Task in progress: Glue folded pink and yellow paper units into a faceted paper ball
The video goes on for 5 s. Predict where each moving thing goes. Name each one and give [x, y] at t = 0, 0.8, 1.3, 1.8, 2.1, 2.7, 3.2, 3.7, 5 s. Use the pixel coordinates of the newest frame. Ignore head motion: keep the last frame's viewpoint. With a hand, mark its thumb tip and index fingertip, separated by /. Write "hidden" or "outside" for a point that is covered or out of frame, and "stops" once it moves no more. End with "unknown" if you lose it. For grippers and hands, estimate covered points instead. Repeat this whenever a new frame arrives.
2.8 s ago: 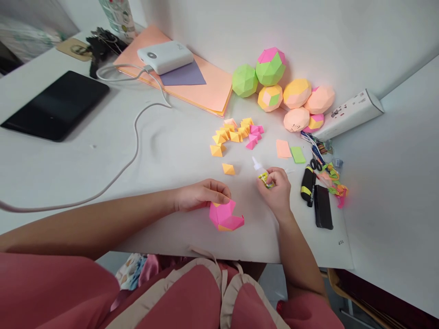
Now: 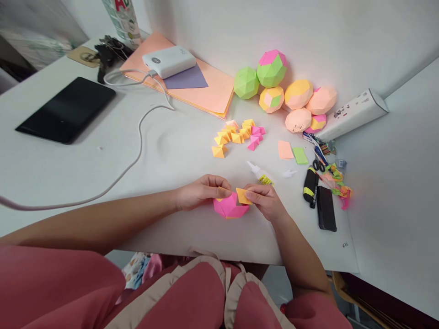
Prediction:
partly built pink and yellow paper ball: [230, 207] [230, 208] [229, 209] [228, 209] [225, 210] [231, 196] [232, 206] [225, 212] [223, 201]
glue bottle with yellow label: [262, 175] [262, 175] [262, 175] [262, 175] [262, 175] [262, 175] [262, 175] [265, 177] [264, 189]
folded yellow paper unit: [243, 196] [240, 201] [239, 202] [239, 202] [236, 201] [239, 184] [231, 194] [232, 190] [228, 179]
left hand: [231, 194]/[229, 197] [232, 196]/[228, 200] [231, 197]/[227, 201] [232, 196]/[231, 199] [235, 196]/[229, 199] [233, 181]/[228, 188] [234, 202]/[232, 195] [233, 196]/[234, 197] [232, 184]/[234, 186]
right hand: [246, 193]/[245, 201] [241, 198]/[243, 208] [239, 199]/[242, 209] [239, 199]/[243, 209] [237, 199]/[239, 207] [238, 201]/[237, 190] [240, 210]/[237, 193] [259, 181]/[257, 179] [259, 197]/[267, 184]

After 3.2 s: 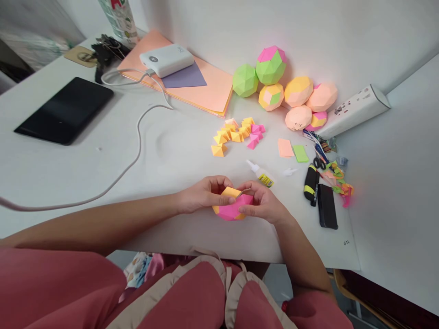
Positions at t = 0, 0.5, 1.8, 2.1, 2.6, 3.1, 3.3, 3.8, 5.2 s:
partly built pink and yellow paper ball: [232, 205] [226, 211] [223, 200] [223, 200] [223, 201] [223, 202] [223, 202] [223, 202] [228, 207]
glue bottle with yellow label: [263, 175] [265, 176] [265, 188] [262, 194] [264, 192] [266, 192] [266, 191] [266, 193] [258, 176]
folded yellow paper unit: [231, 193] [231, 189] [228, 179] [229, 180] [228, 181] [229, 182] [229, 181] [229, 181] [231, 194]
left hand: [234, 201]/[233, 194] [233, 195]/[234, 197] [232, 183]/[234, 185] [232, 183]/[235, 185] [232, 185]/[235, 186] [233, 185]/[235, 187] [233, 186]/[235, 187] [233, 185]/[234, 187] [233, 198]/[232, 199]
right hand: [240, 209]/[237, 192] [260, 179]/[257, 178] [259, 196]/[267, 182] [255, 200]/[264, 187] [257, 198]/[266, 186] [257, 200]/[266, 187] [258, 199]/[267, 187] [257, 201]/[266, 189] [242, 205]/[242, 201]

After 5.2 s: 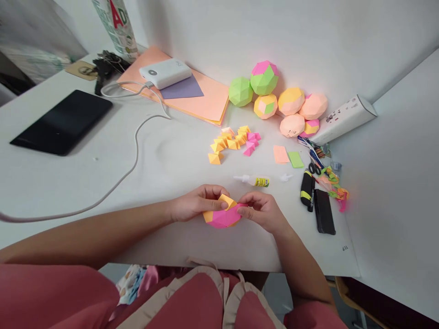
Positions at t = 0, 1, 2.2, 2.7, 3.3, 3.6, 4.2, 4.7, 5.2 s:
partly built pink and yellow paper ball: [224, 215] [224, 215] [223, 216] [222, 216] [228, 215] [232, 214] [231, 185] [227, 210] [224, 216]
left hand: [229, 206]/[228, 207] [233, 208]/[219, 212] [233, 206]/[226, 214] [233, 207]/[224, 212] [231, 201]/[225, 207] [233, 206]/[227, 208] [219, 173]/[234, 176] [229, 199]/[223, 203] [227, 214]/[225, 212]
right hand: [238, 212]/[238, 208] [235, 214]/[236, 211] [233, 213]/[237, 207] [233, 209]/[238, 207] [239, 200]/[239, 197] [239, 199]/[239, 198] [261, 185]/[243, 184] [252, 189]/[242, 193] [237, 213]/[238, 215]

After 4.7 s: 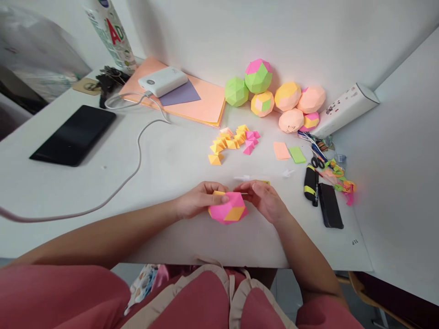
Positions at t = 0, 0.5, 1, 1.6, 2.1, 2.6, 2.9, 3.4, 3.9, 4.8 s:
partly built pink and yellow paper ball: [228, 207] [226, 213] [226, 218] [224, 222] [224, 225] [224, 225] [225, 226] [224, 226] [225, 226] [236, 198]
glue bottle with yellow label: [256, 179] [256, 179] [254, 175] [262, 188] [252, 193] [255, 193] [254, 194] [253, 194] [255, 191] [265, 171]
left hand: [229, 197]/[224, 202] [228, 211]/[227, 210] [228, 218]/[222, 215] [226, 222]/[224, 220] [226, 227]/[222, 227] [225, 228]/[223, 227] [226, 228]/[222, 227] [226, 229]/[222, 227] [226, 229]/[221, 227] [232, 214]/[227, 217]
right hand: [251, 185]/[242, 191] [238, 210]/[240, 212] [259, 184]/[253, 172] [270, 190]/[265, 179] [256, 197]/[255, 185] [257, 198]/[255, 186] [256, 198]/[254, 186] [256, 199]/[255, 186] [261, 195]/[259, 184] [255, 194]/[245, 195]

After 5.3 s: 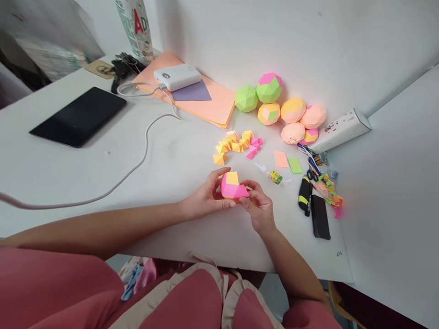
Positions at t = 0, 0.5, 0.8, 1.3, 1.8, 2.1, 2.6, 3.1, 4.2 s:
partly built pink and yellow paper ball: [233, 186] [223, 191] [222, 189] [220, 182] [220, 192] [221, 190] [223, 197] [224, 199] [226, 202]
folded yellow paper unit: [219, 159] [219, 159] [219, 159] [230, 172] [244, 188] [241, 188] [242, 195] [242, 199] [240, 203]
left hand: [234, 201]/[232, 169] [229, 186]/[239, 173] [228, 185]/[236, 171] [226, 179]/[228, 164] [223, 185]/[238, 177] [225, 181]/[238, 175] [227, 193]/[238, 181] [228, 200]/[238, 183] [229, 203]/[239, 187]
right hand: [241, 199]/[241, 199] [224, 160]/[227, 159] [224, 161]/[226, 158] [221, 161]/[222, 162] [244, 195]/[244, 194] [244, 195]/[242, 195] [246, 192]/[245, 195] [245, 195]/[241, 201] [244, 198]/[239, 203]

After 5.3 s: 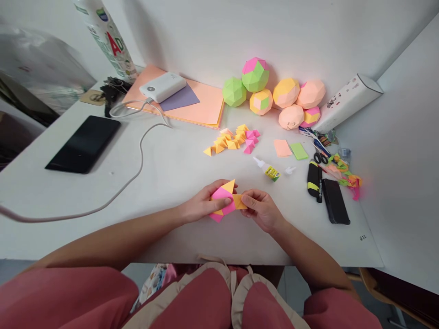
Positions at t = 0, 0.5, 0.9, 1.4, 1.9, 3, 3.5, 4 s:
partly built pink and yellow paper ball: [222, 201] [225, 201] [227, 203] [240, 187] [242, 184] [226, 176] stops
glue bottle with yellow label: [268, 169] [268, 169] [268, 169] [268, 169] [268, 169] [268, 168] [276, 179] [257, 198]
folded yellow paper unit: [239, 202] [240, 203] [240, 202] hidden hidden [221, 187] [221, 189] [220, 191]
left hand: [233, 199]/[235, 189] [234, 203]/[238, 190] [234, 208]/[239, 191] [224, 197]/[223, 181] [237, 198]/[239, 196] [224, 179]/[230, 181] [225, 180]/[230, 182] [226, 182]/[228, 187]
right hand: [244, 195]/[245, 203] [240, 200]/[240, 204] [238, 204]/[241, 209] [248, 195]/[250, 201] [240, 196]/[239, 193] [266, 170]/[270, 154] [275, 188]/[278, 170] [253, 206]/[256, 190]

